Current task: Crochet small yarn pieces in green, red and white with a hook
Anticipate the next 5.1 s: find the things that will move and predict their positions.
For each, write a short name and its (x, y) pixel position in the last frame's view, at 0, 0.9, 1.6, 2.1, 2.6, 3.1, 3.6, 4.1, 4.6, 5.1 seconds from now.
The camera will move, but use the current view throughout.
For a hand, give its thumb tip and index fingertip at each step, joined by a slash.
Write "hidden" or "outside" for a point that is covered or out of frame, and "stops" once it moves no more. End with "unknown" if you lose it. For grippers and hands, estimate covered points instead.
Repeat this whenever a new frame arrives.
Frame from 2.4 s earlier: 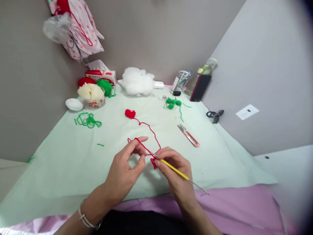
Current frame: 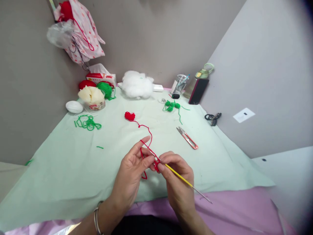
yellow-handled crochet hook: (180, 177) (183, 165) (187, 164) (164, 199) (188, 173) (185, 166) (190, 159) (188, 161) (193, 165) (191, 158)
small red crochet piece: (156, 166) (157, 163) (153, 164) (156, 164) (158, 165) (155, 165) (152, 161) (154, 166) (154, 163) (156, 168)
left hand: (156, 153)/(149, 136) (155, 159)/(150, 139) (154, 156)/(151, 139) (154, 159)/(149, 141) (157, 161)/(151, 142) (156, 159)/(155, 145) (154, 157)/(155, 145) (155, 158)/(156, 144) (155, 158)/(155, 149) (156, 161)/(156, 147)
right hand: (158, 163)/(162, 164) (164, 159)/(162, 156) (168, 160)/(161, 159) (160, 175)/(149, 169) (165, 165)/(158, 163) (169, 160)/(163, 160) (175, 158)/(166, 159) (172, 161)/(164, 159) (173, 162)/(166, 162) (177, 160)/(168, 163)

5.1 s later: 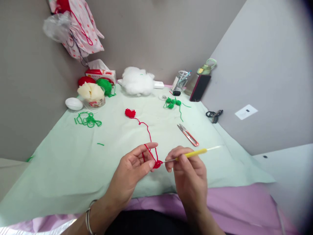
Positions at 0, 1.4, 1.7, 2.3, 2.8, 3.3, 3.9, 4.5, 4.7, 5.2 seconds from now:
yellow-handled crochet hook: (193, 154) (175, 183) (188, 153) (192, 165) (197, 166) (193, 157) (197, 162) (193, 168) (196, 171) (185, 181)
small red crochet piece: (157, 164) (157, 165) (158, 164) (157, 161) (155, 158) (155, 160) (158, 165) (163, 163) (158, 160) (161, 165)
left hand: (157, 157)/(157, 144) (159, 156)/(154, 138) (159, 158)/(157, 139) (159, 156)/(158, 143) (158, 153)/(158, 142) (157, 154)/(156, 142) (159, 157)/(160, 144) (164, 159)/(163, 146) (160, 155)/(158, 142) (164, 159)/(162, 145)
right hand: (178, 156)/(169, 159) (162, 162)/(157, 157) (176, 154)/(169, 156) (173, 161)/(166, 160) (173, 159)/(167, 157) (174, 157)/(167, 156) (175, 161)/(167, 159) (172, 161)/(165, 159) (176, 163)/(169, 161) (166, 167)/(161, 161)

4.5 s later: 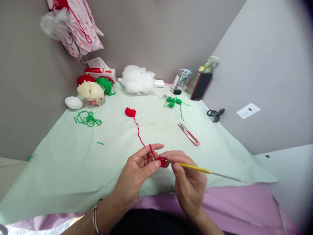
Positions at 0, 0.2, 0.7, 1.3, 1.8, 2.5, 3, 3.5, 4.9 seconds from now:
yellow-handled crochet hook: (194, 168) (197, 171) (186, 181) (185, 181) (188, 181) (200, 161) (195, 173) (203, 163) (203, 176)
small red crochet piece: (163, 163) (158, 160) (161, 165) (160, 160) (161, 163) (158, 161) (156, 158) (155, 156) (159, 161)
small red yarn ball: (130, 112) (130, 112) (130, 112) (131, 113) (131, 114) (132, 116) (132, 117) (134, 120) (134, 121)
left hand: (164, 159)/(163, 145) (160, 155)/(158, 141) (164, 158)/(162, 145) (159, 155)/(160, 144) (162, 157)/(159, 140) (160, 157)/(161, 145) (159, 153)/(161, 144) (159, 152)/(161, 145) (161, 159)/(159, 144)
right hand: (172, 161)/(165, 159) (176, 162)/(169, 160) (166, 167)/(160, 160) (169, 163)/(163, 158) (167, 162)/(162, 157) (177, 158)/(170, 158) (172, 163)/(167, 158) (180, 156)/(173, 154) (176, 166)/(168, 162)

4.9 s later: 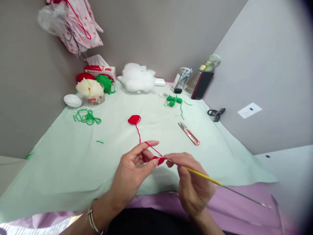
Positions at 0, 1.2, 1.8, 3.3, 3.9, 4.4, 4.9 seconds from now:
yellow-handled crochet hook: (203, 176) (193, 176) (201, 174) (187, 164) (166, 143) (162, 168) (148, 146)
small red crochet piece: (159, 161) (155, 161) (153, 158) (161, 166) (147, 150) (142, 156) (152, 129)
left hand: (161, 158)/(159, 143) (155, 158)/(157, 143) (156, 154)/(156, 139) (161, 160)/(155, 136) (150, 140)/(145, 143) (148, 140)/(145, 145) (158, 126)/(151, 129)
right hand: (176, 165)/(169, 162) (169, 167)/(160, 163) (177, 164)/(170, 161) (167, 162)/(163, 160) (145, 156)/(145, 157) (156, 145)/(157, 158) (156, 115)/(159, 125)

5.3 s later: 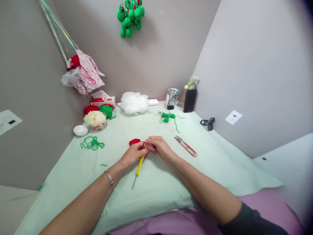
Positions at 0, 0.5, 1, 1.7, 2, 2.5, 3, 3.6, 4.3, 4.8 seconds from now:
yellow-handled crochet hook: (139, 166) (140, 168) (143, 161) (150, 159) (149, 158) (148, 156) (144, 161) (142, 160) (142, 160) (140, 161)
left hand: (152, 149)/(147, 152) (151, 152)/(145, 154) (147, 142)/(141, 140) (147, 147)/(147, 148) (144, 142)/(143, 147) (147, 146)/(141, 148) (144, 145)/(142, 148) (143, 146)/(142, 148) (143, 146)/(142, 144) (143, 146)/(143, 143)
right hand: (145, 140)/(154, 146) (147, 141)/(157, 147) (147, 138)/(148, 135) (148, 138)/(149, 139) (142, 150)/(139, 152) (145, 144)/(140, 145) (145, 143)/(142, 145) (145, 144)/(143, 146) (144, 148)/(142, 149) (145, 147)/(143, 149)

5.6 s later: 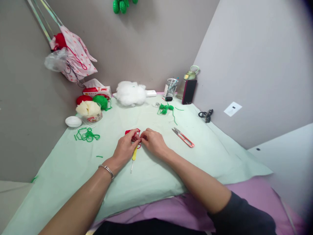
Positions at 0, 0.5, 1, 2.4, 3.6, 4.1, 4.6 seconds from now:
yellow-handled crochet hook: (134, 155) (131, 156) (131, 152) (131, 151) (131, 152) (130, 155) (126, 159)
left hand: (140, 139)/(141, 133) (139, 138)/(139, 131) (138, 136)/(137, 131) (138, 137)/(137, 132) (136, 140)/(139, 137) stops

